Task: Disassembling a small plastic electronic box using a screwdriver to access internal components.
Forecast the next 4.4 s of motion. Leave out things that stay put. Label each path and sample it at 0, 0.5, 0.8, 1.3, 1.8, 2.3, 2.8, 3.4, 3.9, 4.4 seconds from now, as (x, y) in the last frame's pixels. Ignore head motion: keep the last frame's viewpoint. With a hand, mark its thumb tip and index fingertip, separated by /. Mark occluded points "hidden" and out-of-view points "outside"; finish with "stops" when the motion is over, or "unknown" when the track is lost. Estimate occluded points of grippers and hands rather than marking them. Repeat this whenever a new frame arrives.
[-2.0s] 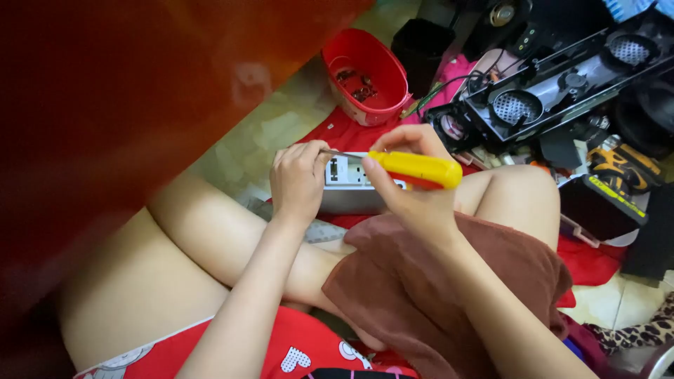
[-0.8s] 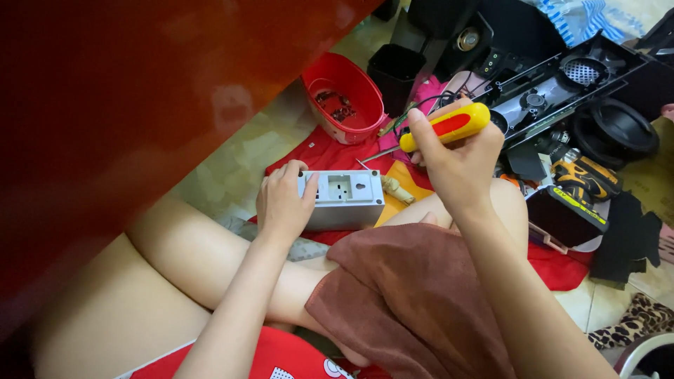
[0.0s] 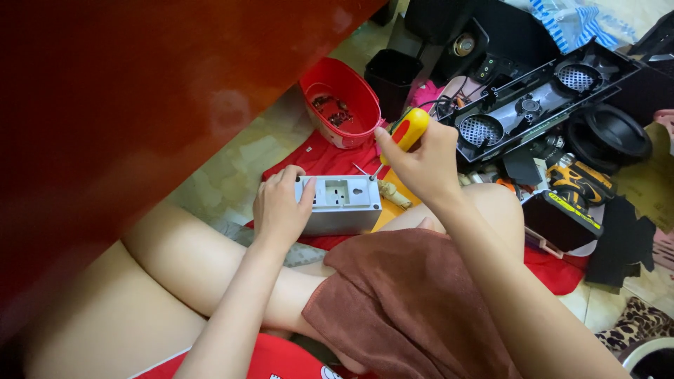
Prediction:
grey plastic speaker box: (337, 203) (336, 204) (335, 204) (334, 205) (332, 201) (332, 201) (332, 201) (332, 201) (342, 199) (348, 176)
yellow and red screwdriver: (404, 135) (400, 142) (399, 141) (399, 141) (395, 137) (392, 144) (391, 141) (465, 99) (402, 178) (395, 170)
left hand: (314, 181)/(302, 179) (313, 181)/(302, 179) (313, 181)/(301, 178) (313, 181)/(301, 179) (330, 179)/(325, 166) (399, 173)/(386, 162) (392, 169)/(386, 161) (391, 190)/(376, 147) (366, 229)/(364, 183) (347, 159)/(319, 138)
right hand: (376, 131)/(395, 136) (371, 139)/(390, 138) (371, 138)/(392, 137) (372, 141)/(391, 136) (377, 151)/(391, 119) (385, 148)/(388, 130) (380, 144)/(389, 127) (475, 81)/(493, 76) (405, 184)/(420, 175) (376, 175)/(392, 124)

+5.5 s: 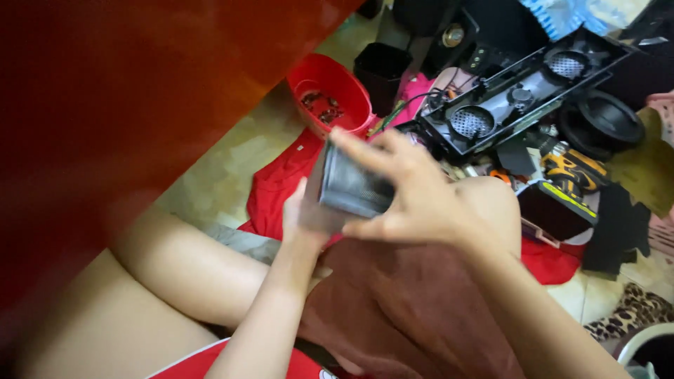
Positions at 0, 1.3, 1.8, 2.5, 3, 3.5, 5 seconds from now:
grey plastic speaker box: (343, 187) (407, 181) (414, 183) (423, 184) (416, 185) (407, 178) (418, 186)
left hand: (296, 184)/(313, 182) (366, 175)/(354, 176) (365, 180)/(360, 179) (377, 179)/(368, 177) (366, 182)/(361, 179) (361, 178)/(359, 180) (374, 183)/(365, 180)
right hand: (351, 229)/(335, 136) (443, 162)/(412, 148) (429, 211)/(409, 201) (433, 228)/(412, 220) (435, 229)/(415, 222) (435, 230)/(416, 224) (436, 225)/(418, 222)

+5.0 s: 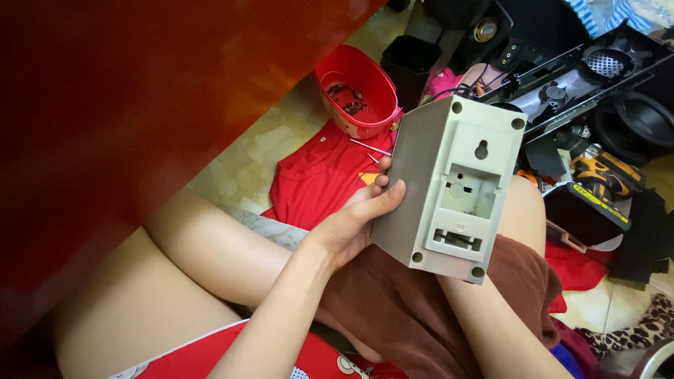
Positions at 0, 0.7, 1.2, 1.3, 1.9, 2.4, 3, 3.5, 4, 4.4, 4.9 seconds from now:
grey plastic speaker box: (451, 188) (450, 187) (427, 171) (413, 167) (346, 174) (325, 203) stops
yellow and red screwdriver: hidden hidden hidden hidden hidden (396, 166) (396, 166) (391, 161) (390, 181) (407, 159) (430, 151)
beige-handled screwdriver: hidden hidden hidden hidden hidden (397, 182) (389, 178) (384, 206) stops
left hand: (403, 183)/(392, 180) (403, 180)/(392, 180) (389, 149)/(408, 167) (366, 142)/(390, 160) (357, 213)/(321, 151) (302, 214)/(322, 178) (343, 227)/(323, 177) stops
right hand: (460, 230)/(441, 226) (478, 164)/(450, 161) (476, 160)/(447, 158) (464, 161)/(442, 154) (374, 186)/(392, 140) (399, 203)/(409, 183) (403, 189)/(387, 176) (397, 180)/(402, 166) (394, 195)/(400, 185) (411, 160)/(412, 131) (425, 152)/(442, 133)

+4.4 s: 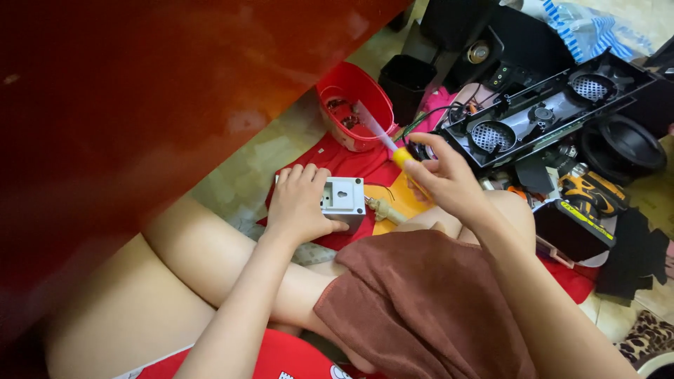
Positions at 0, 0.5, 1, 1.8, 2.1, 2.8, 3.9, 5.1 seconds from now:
yellow and red screwdriver: (406, 163) (429, 156) (443, 144) (380, 141) (379, 147) (382, 136) stops
right hand: (410, 164)/(411, 137) (424, 157)/(440, 139) (434, 132)/(452, 131) (363, 143)/(373, 140) (359, 155)/(371, 148) (364, 138)/(376, 140) (360, 148)/(373, 143) (360, 146)/(379, 146)

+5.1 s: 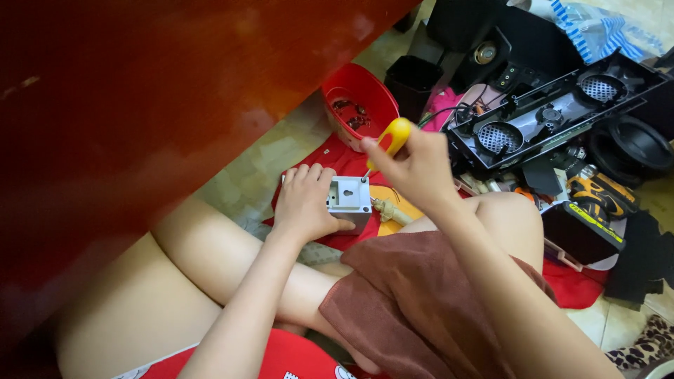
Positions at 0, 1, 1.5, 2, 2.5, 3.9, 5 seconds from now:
yellow and red screwdriver: (390, 142) (390, 146) (390, 143) (391, 141) (392, 143) (388, 156) (384, 149)
right hand: (367, 147)/(385, 147) (365, 147)/(387, 153) (371, 144)/(382, 142) (371, 142)/(383, 140) (378, 150)/(372, 121) (397, 162)/(367, 149) (386, 158)/(375, 142)

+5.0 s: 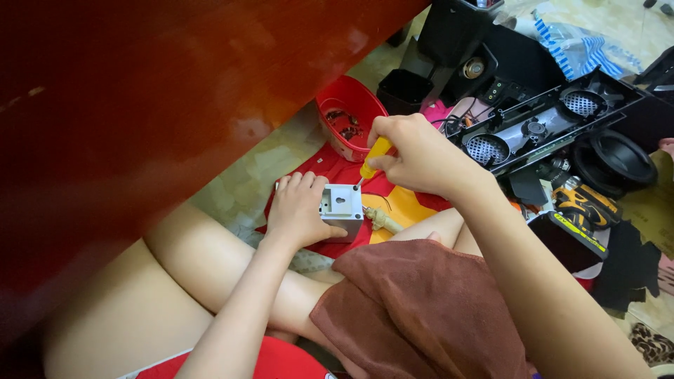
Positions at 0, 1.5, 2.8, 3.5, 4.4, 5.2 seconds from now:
grey plastic speaker box: (325, 208) (346, 209) (398, 246) (398, 246) (400, 247) (394, 244)
yellow and red screwdriver: (376, 156) (415, 187) (382, 205) stops
left hand: (342, 236)/(323, 187) (370, 243)/(351, 184) (415, 286)/(398, 215) (419, 290)/(395, 218) (420, 281)/(402, 214) (417, 287)/(396, 215)
right hand: (378, 165)/(367, 149) (410, 181)/(419, 182) (424, 184)/(398, 201) (428, 181)/(401, 201) (427, 184)/(401, 201) (433, 179)/(408, 198)

